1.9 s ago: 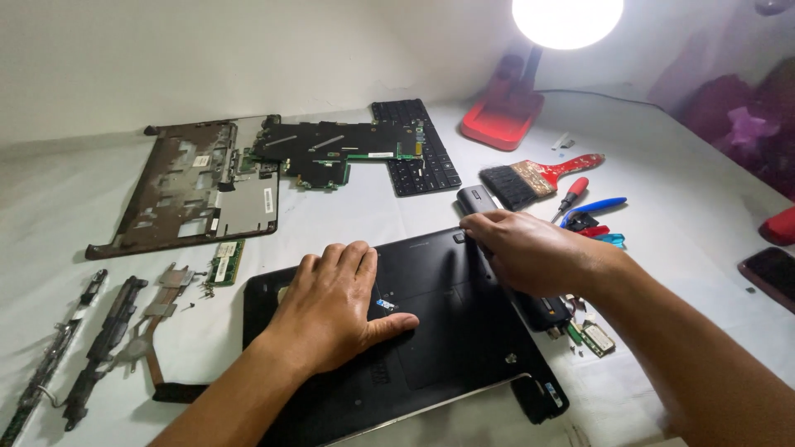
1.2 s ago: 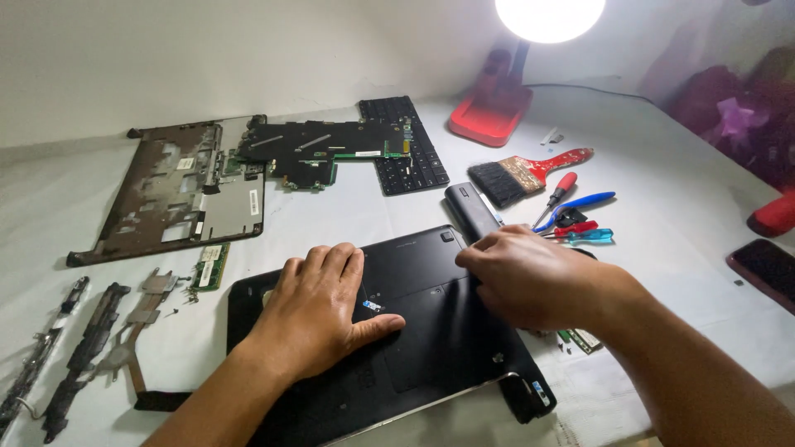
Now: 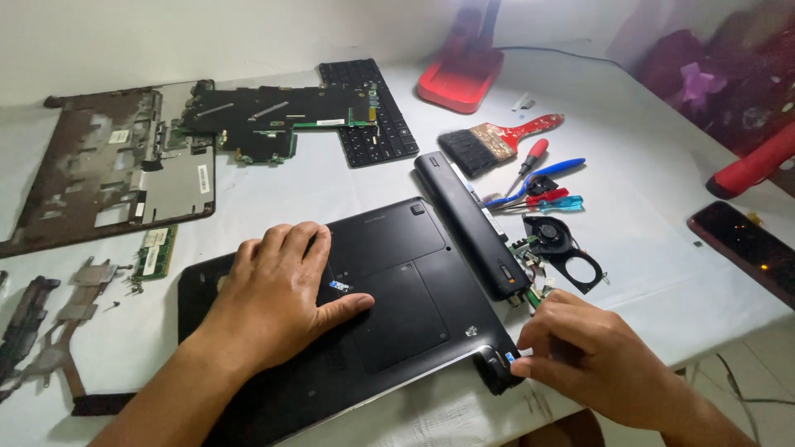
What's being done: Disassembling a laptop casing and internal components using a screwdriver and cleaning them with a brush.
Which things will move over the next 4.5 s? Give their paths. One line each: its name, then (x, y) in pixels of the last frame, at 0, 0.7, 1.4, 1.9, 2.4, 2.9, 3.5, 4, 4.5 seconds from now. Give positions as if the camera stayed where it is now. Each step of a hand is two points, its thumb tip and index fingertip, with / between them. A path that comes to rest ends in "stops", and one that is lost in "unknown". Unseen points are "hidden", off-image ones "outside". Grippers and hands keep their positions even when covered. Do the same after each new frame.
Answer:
black laptop bottom casing: (338, 323) (338, 323) (338, 323) (338, 323) (341, 318) (306, 325) (275, 268) (301, 282) (296, 292)
left hand: (367, 302)/(325, 234) (367, 299)/(325, 237) (337, 288)/(304, 227) (304, 269)/(252, 251) (301, 270)/(244, 250) (220, 273)/(208, 308) (152, 329)/(189, 336) (239, 384)/(255, 344) (235, 378)/(243, 340)
right hand: (514, 370)/(531, 358) (508, 340)/(504, 332) (497, 393)/(493, 338) (498, 388)/(493, 328) (497, 379)/(496, 315) (537, 289)/(533, 229) (361, 218)/(361, 187) (365, 226)/(363, 202) (437, 134)/(453, 139)

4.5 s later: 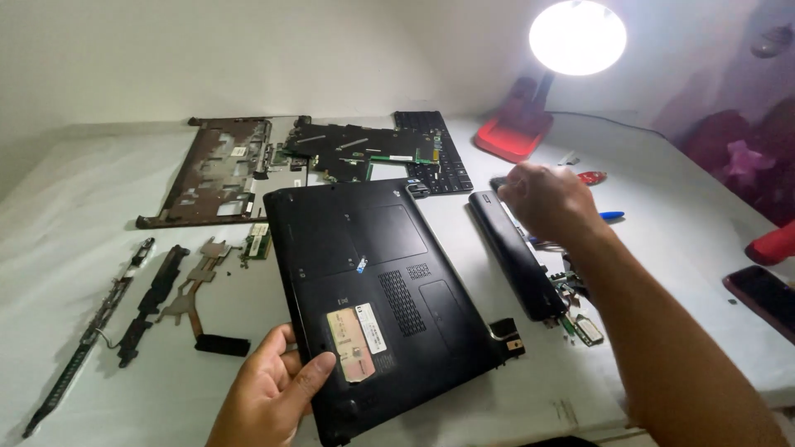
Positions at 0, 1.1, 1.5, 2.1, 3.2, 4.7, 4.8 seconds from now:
red-handled paintbrush: (553, 185) (500, 168) (421, 248) (415, 223) (432, 211) (442, 268) (445, 271)
left hand: (328, 351)/(329, 327) (339, 350)/(329, 324) (340, 349)/(330, 328) (341, 356)/(334, 333) (341, 353)/(337, 332) (341, 361)/(335, 332) (343, 362)/(332, 334)
right hand: (500, 183)/(513, 189) (492, 202)/(482, 172) (430, 294)/(421, 261) (419, 273)/(430, 252) (435, 245)/(451, 230) (454, 312)/(439, 299) (458, 314)/(441, 300)

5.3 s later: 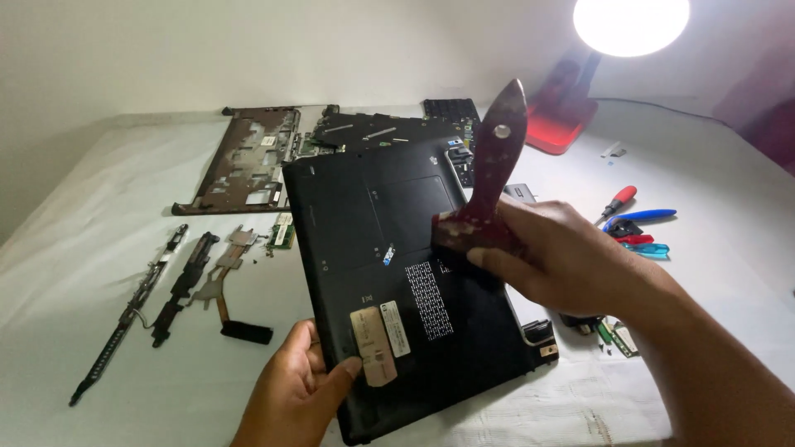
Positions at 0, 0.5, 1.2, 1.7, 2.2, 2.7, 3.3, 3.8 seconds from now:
red-handled paintbrush: (479, 214) (396, 413) (419, 362) (418, 344) (381, 416) (434, 326) (408, 346) (406, 326)
left hand: (360, 351)/(356, 319) (358, 353)/(359, 332) (361, 355)/(360, 338) (361, 356)/(364, 333) (360, 355)/(351, 335) (362, 356)/(359, 341) (360, 356)/(352, 350) (358, 355)/(363, 331)
right hand: (471, 297)/(455, 280) outside/(377, 433) (421, 416)/(407, 394) (417, 410)/(388, 375) outside/(351, 431) (452, 367)/(456, 355) (417, 368)/(442, 357) (405, 365)/(411, 350)

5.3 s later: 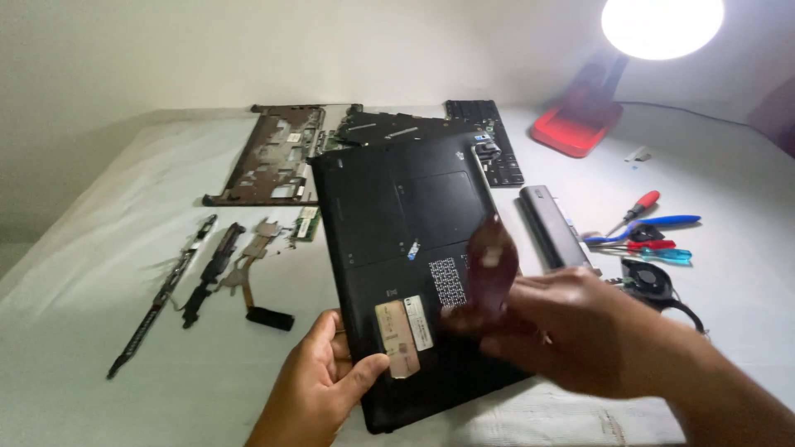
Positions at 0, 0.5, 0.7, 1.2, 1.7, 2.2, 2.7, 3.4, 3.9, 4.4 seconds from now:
red-handled paintbrush: (486, 304) (646, 315) (578, 339) (389, 262) (403, 352) (483, 318) (364, 326) (694, 146) (619, 176) (613, 188)
left hand: (388, 349)/(381, 316) (388, 354)/(377, 325) (391, 351)/(385, 319) (388, 358)/(379, 328) (394, 359)/(378, 343) (393, 358)/(388, 325) (387, 362)/(384, 318) (387, 361)/(377, 318) (385, 349)/(365, 309) (387, 352)/(373, 310)
right hand: (488, 345)/(496, 337) (621, 358)/(637, 350) (554, 382)/(584, 396) (382, 301)/(401, 287) (423, 386)/(427, 372) (449, 366)/(424, 324) (413, 340)/(418, 335) (672, 190)/(659, 190) (590, 173)/(639, 174) (684, 254)/(680, 248)

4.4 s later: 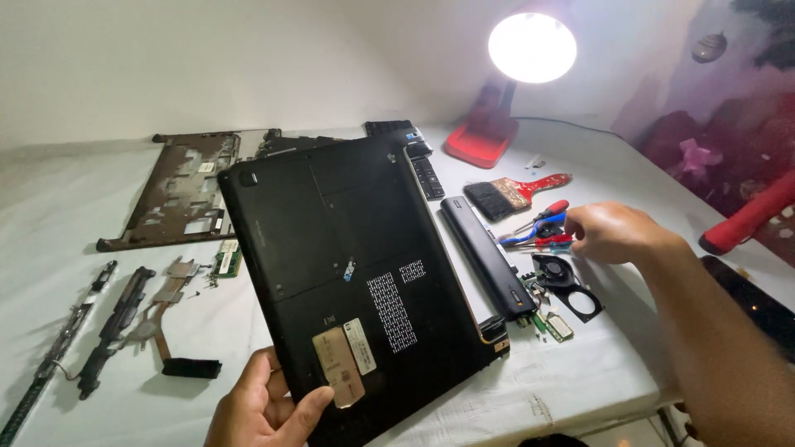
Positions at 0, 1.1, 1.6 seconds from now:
small screwdriver with translucent light-blue handle: (547, 247) (342, 352) (311, 417)
left hand: (327, 385)/(309, 343) (338, 385)/(311, 384) (336, 388)/(311, 385)
right hand: (580, 247)/(576, 242) (364, 352)/(368, 329) (321, 429)/(309, 412)

